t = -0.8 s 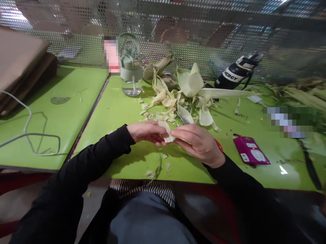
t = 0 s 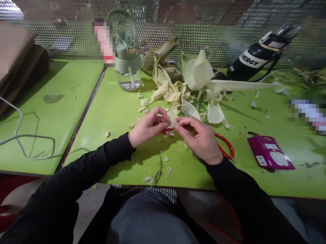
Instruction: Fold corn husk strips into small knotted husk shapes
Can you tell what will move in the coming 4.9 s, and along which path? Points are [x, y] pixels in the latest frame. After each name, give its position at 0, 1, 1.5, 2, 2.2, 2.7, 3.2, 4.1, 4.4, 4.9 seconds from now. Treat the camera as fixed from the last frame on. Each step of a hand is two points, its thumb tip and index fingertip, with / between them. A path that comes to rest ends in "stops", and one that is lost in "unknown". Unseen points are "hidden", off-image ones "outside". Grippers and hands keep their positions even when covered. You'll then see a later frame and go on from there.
small pale corn husk strip: [172, 121] [179, 119] [177, 122] [173, 121] [171, 119] [168, 116] [169, 119] [169, 120] stops
right hand: [175, 127]/[176, 128] [174, 126]/[177, 129] [171, 129]/[181, 120] [171, 130]/[179, 122] [171, 130]/[179, 122] [175, 129]/[175, 125] [175, 128]/[175, 128] [174, 132]/[167, 132] [172, 134]/[168, 131] [173, 130]/[171, 129]

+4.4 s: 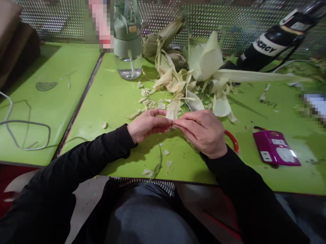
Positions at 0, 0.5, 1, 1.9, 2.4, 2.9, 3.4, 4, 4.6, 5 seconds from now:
small pale corn husk strip: [173, 111] [175, 112] [170, 121] [166, 129] [166, 130] [167, 129] [166, 127] [168, 128] [166, 125] [164, 124]
left hand: [172, 121]/[168, 115] [173, 117]/[171, 115] [170, 126]/[171, 118] [162, 133]/[162, 133] [161, 133]/[161, 135] [161, 132]/[161, 131] [163, 136]/[161, 138] [163, 134]/[163, 133] [163, 133]/[163, 132] [162, 131]/[159, 132]
right hand: [175, 126]/[171, 123] [176, 122]/[174, 121] [174, 125]/[172, 124] [168, 136]/[168, 136] [166, 136]/[168, 137] [167, 133]/[169, 135] [169, 132]/[168, 135] [169, 134]/[170, 136] [168, 130]/[168, 131] [169, 130]/[168, 130]

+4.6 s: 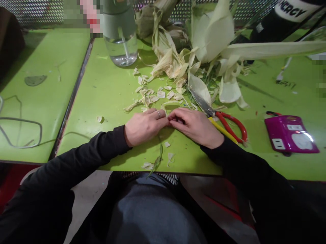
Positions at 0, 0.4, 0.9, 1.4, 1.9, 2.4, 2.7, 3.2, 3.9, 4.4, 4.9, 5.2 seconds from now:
left hand: [163, 124]/[163, 123] [162, 122]/[159, 124] [162, 121]/[162, 122] [165, 118]/[162, 118] [165, 119]/[164, 119] [166, 121]/[162, 122] [166, 122]/[163, 122] [161, 120]/[162, 121] [160, 118]/[160, 119] [161, 119]/[161, 118] [160, 120]/[161, 121] [163, 121]/[162, 121]

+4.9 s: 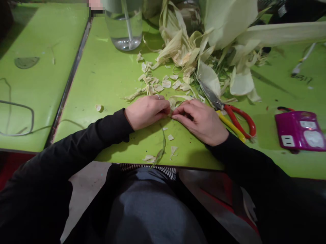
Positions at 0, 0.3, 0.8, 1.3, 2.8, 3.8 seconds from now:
left hand: [165, 111]/[166, 113] [168, 112]/[166, 113] [172, 112]/[167, 111] [170, 114]/[167, 112] [165, 109]/[164, 110] [169, 109]/[167, 109]

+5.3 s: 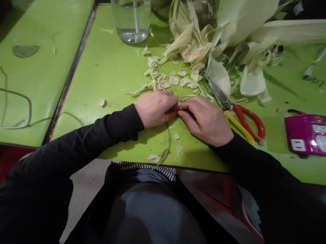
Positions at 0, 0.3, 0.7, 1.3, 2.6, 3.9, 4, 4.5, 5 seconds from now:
small pale corn husk strip: [180, 104] [180, 106] [180, 105] [180, 102] [198, 87] [194, 109] [192, 113] [189, 109] [206, 111]
left hand: [174, 111]/[171, 109] [173, 109]/[172, 110] [174, 107]/[173, 109] [174, 107]/[171, 108] [190, 99]/[185, 102] [192, 102]/[185, 100] [195, 104]/[186, 103] [194, 105]/[187, 101] [203, 106]/[193, 104]
right hand: [179, 111]/[177, 112] [179, 114]/[177, 114] [178, 113]/[177, 114] [180, 112]/[176, 112] [198, 100]/[200, 97] [194, 104]/[197, 104] [194, 104]/[197, 106] [192, 110]/[192, 109] [202, 103]/[199, 106]

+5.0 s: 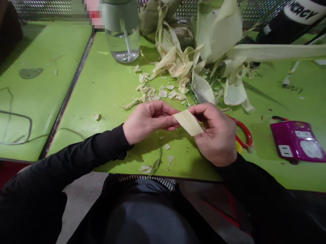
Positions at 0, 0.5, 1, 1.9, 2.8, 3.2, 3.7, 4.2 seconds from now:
small pale corn husk strip: [188, 123] [172, 115] [179, 118] [173, 119] [174, 116] [175, 119] [182, 123] [175, 128]
left hand: [185, 119]/[177, 116] [176, 116]/[169, 118] [177, 118]/[173, 116] [174, 121]/[170, 122] [175, 117]/[170, 120] [174, 121]/[170, 123] [180, 126]/[174, 119] [175, 124]/[170, 120]
right hand: [185, 115]/[183, 117] [176, 121]/[178, 114] [178, 118]/[179, 118] [172, 120]/[175, 117] [172, 118]/[179, 118] [174, 119]/[178, 119] [176, 118]/[180, 117] [172, 123]/[177, 120]

